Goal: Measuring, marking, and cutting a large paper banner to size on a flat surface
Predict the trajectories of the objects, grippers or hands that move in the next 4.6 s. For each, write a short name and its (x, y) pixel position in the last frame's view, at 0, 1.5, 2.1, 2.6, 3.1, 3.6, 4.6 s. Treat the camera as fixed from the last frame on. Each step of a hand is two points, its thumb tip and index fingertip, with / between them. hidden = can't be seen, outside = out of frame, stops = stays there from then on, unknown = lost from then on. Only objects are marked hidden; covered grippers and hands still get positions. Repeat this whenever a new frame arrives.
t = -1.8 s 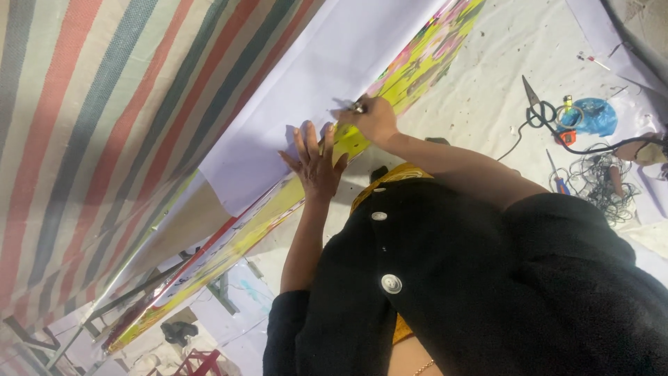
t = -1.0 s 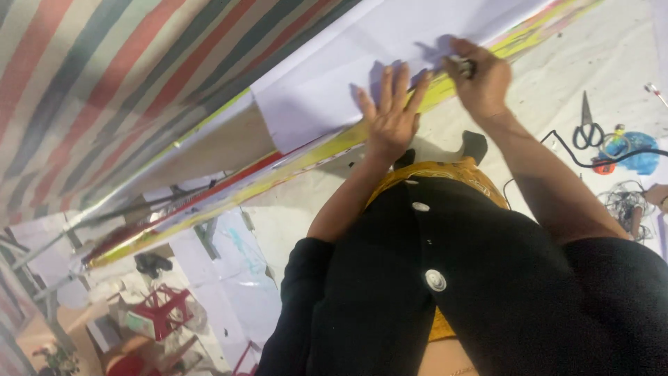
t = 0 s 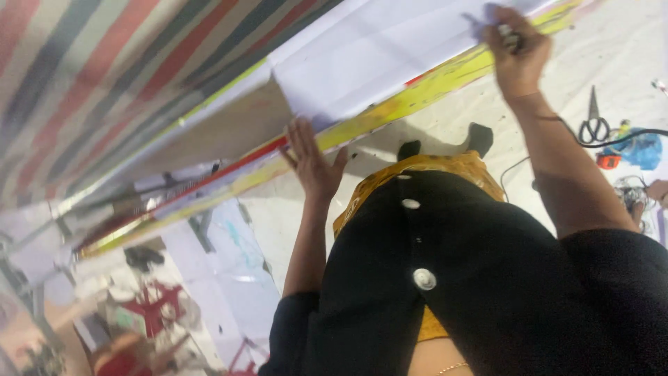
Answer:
long white paper sheet: (402, 44) outside outside outside outside outside outside
small cigarette lighter: (509, 38) outside outside outside outside outside hidden
left hand: (346, 146)/(301, 123) (475, 85)/(481, 41) (459, 90)/(473, 45) (469, 90)/(471, 43) (658, 17)/outside (603, 26)/outside (565, 41)/outside
right hand: (484, 26)/(490, 15) outside outside outside outside outside unknown

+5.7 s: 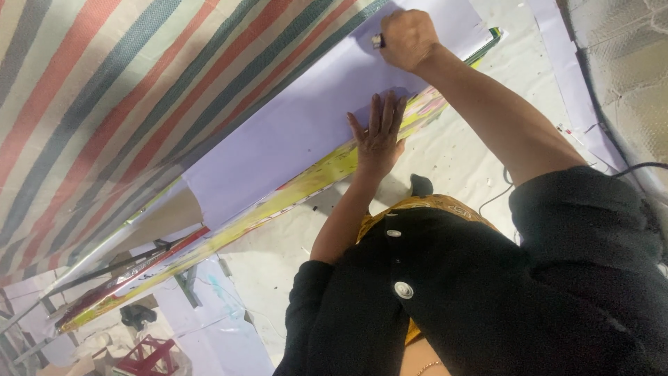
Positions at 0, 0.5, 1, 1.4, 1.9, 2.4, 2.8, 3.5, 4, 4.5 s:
long white paper sheet: (329, 110) (334, 107) (342, 105) (332, 105) (311, 119) (335, 103) (340, 95) (349, 94) (345, 94) (344, 98)
small cigarette lighter: (379, 41) (413, 41) (451, 41) (486, 41) (480, 47) (485, 47) stops
left hand: (396, 140)/(403, 100) (398, 139)/(403, 99) (394, 141)/(402, 106) (391, 140)/(398, 103) (376, 83)/(360, 45) (350, 33)/(354, 26) (348, 37)/(355, 28) outside outside/(387, 1) outside

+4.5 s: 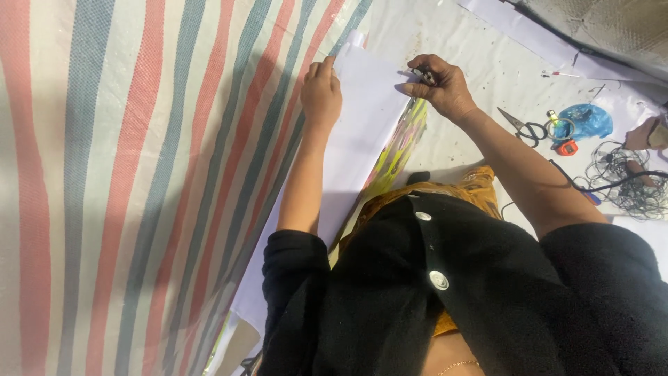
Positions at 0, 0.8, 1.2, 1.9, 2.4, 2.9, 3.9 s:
long white paper sheet: (330, 172) (331, 168) (337, 170) (324, 163) stops
small cigarette lighter: (426, 75) (425, 76) (427, 74) (443, 73) (461, 80) (456, 85) (477, 107)
translucent glue stick: hidden hidden hidden hidden (443, 99) (435, 84) (435, 86)
left hand: (329, 69)/(333, 57) (334, 51)/(340, 53) (357, 66)/(354, 52) (404, 104)/(404, 101) (412, 107)/(414, 102) (417, 111)/(413, 109) (415, 110)/(407, 113)
right hand: (403, 90)/(410, 71) (404, 89)/(410, 72) (404, 86)/(411, 71) (434, 95)/(439, 70) (442, 95)/(445, 85) (432, 91)/(435, 86) (488, 85)/(463, 97)

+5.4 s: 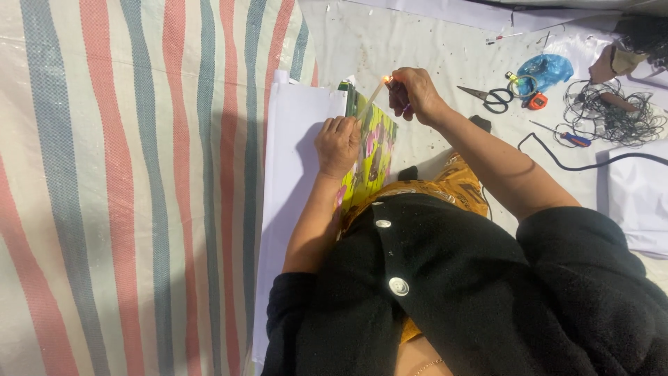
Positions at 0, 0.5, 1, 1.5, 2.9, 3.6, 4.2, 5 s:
small cigarette lighter: (397, 90) (395, 91) (396, 91) (395, 90) (371, 106) (348, 111) (348, 85) (355, 129)
translucent glue stick: (372, 99) (371, 98) (372, 98) (371, 97) (351, 105) (342, 116) (343, 109) (349, 107)
left hand: (356, 121)/(353, 124) (357, 121)/(355, 124) (357, 121)/(355, 123) (356, 122)/(354, 126) (339, 124)/(339, 110) (345, 121)/(338, 105) (341, 128)/(338, 107) (350, 126)/(342, 101)
right hand: (395, 78)/(392, 94) (394, 79)/(391, 96) (394, 79)/(391, 95) (392, 67)/(384, 91) (372, 108)/(357, 102) (350, 113)/(362, 113) (350, 100)/(362, 97) (365, 125)/(366, 124)

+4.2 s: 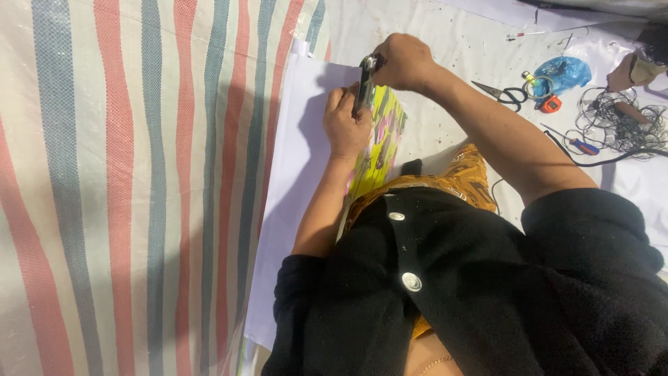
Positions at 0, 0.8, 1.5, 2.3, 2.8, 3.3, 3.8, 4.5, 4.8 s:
small cigarette lighter: (371, 63) (372, 111) (422, 87) (448, 69) (441, 73) (433, 80) (440, 94) (488, 163) (510, 189)
translucent glue stick: (362, 89) (368, 87) (409, 96) (415, 83) (402, 88) (392, 94) (398, 104) (444, 168) (465, 191)
left hand: (358, 108)/(357, 86) (367, 108)/(362, 80) (367, 114)/(357, 71) (378, 118)/(353, 73) (375, 131)/(357, 89) (372, 143)/(354, 105) (368, 149)/(341, 117) (346, 192)/(337, 164) (350, 191)/(339, 164)
right hand: (371, 79)/(383, 77) (382, 108)/(383, 106) (416, 106)/(412, 96) (421, 92)/(416, 83) (413, 96)/(408, 89) (404, 102)/(400, 96) (409, 116)/(403, 100) (453, 179)/(449, 165) (476, 201)/(473, 194)

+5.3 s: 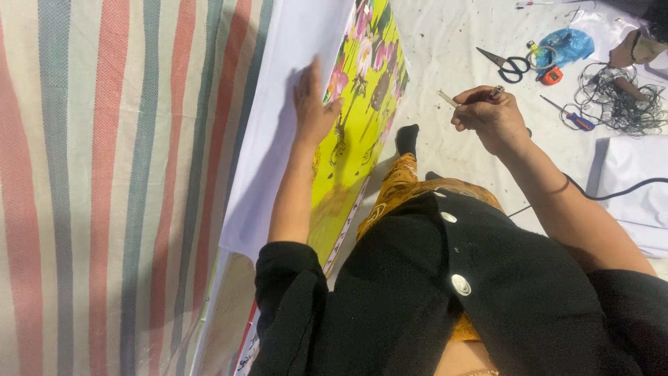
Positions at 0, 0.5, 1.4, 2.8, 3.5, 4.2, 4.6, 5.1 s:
long white paper sheet: (280, 94) (283, 100) (283, 94) (284, 95) (284, 88) (288, 88) (285, 90) (281, 130)
small cigarette lighter: (496, 94) (480, 104) (384, 91) (335, 85) (402, 95) (437, 86) (467, 86) (455, 95)
translucent glue stick: (449, 99) (436, 111) (357, 102) (328, 105) (378, 113) (407, 100) (431, 98) (415, 111)
left hand: (340, 100)/(315, 58) (324, 106)/(321, 95) (315, 107)/(318, 95) (324, 113)/(320, 118) (329, 112)/(320, 83) (323, 112)/(320, 95) (334, 133)/(314, 130) (333, 164)/(335, 153)
right hand: (460, 111)/(458, 103) (446, 121)/(444, 112) (362, 108)/(358, 102) (344, 108)/(341, 111) (385, 113)/(382, 111) (413, 105)/(412, 101) (439, 106)/(438, 100) (428, 119)/(421, 110)

